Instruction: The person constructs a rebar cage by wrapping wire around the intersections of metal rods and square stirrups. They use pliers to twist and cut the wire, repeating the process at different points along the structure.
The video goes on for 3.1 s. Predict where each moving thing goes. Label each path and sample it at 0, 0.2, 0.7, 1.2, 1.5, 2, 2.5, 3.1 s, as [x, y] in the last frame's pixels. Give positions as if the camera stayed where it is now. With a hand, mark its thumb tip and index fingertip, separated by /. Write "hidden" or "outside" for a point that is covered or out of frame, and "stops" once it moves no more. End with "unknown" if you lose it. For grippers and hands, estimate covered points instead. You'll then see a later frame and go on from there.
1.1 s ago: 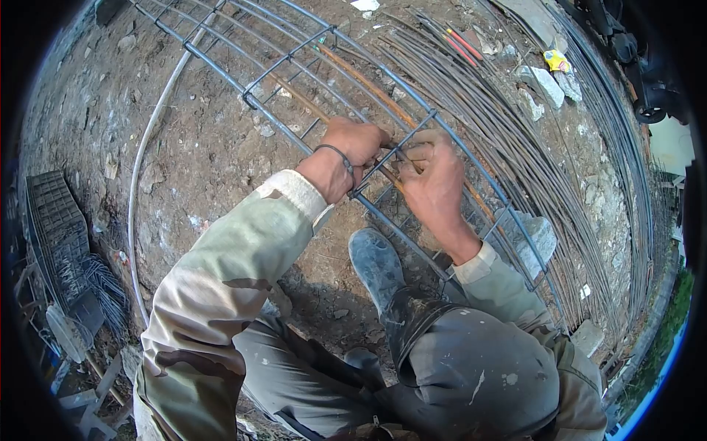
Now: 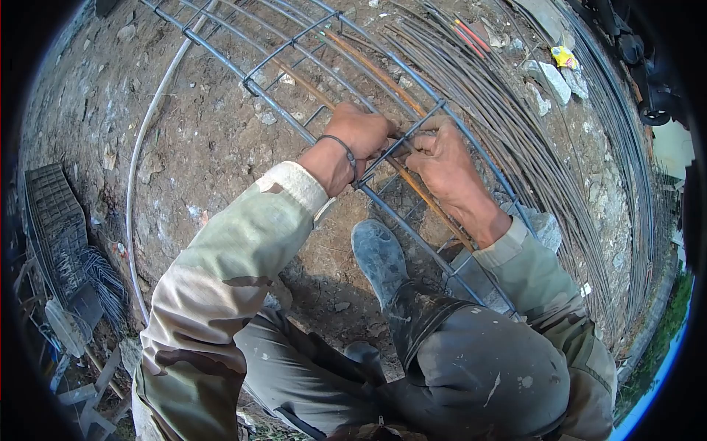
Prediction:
thin tie wire: [400, 140] [400, 140] [401, 138] [393, 129] [390, 130] [393, 124] [389, 118] [391, 118]
left hand: [394, 127]/[387, 130] [393, 126]/[386, 130] [393, 125]/[388, 132] [386, 106]/[390, 118] [377, 97]/[386, 109] [378, 96]/[386, 106] [378, 89]/[392, 115] [380, 89]/[389, 124]
right hand: [407, 154]/[419, 132] [407, 154]/[417, 130] [417, 160]/[424, 128] [409, 139]/[410, 129] [404, 136]/[420, 134] [417, 115]/[410, 109] [419, 120]/[402, 119] [411, 140]/[411, 130]

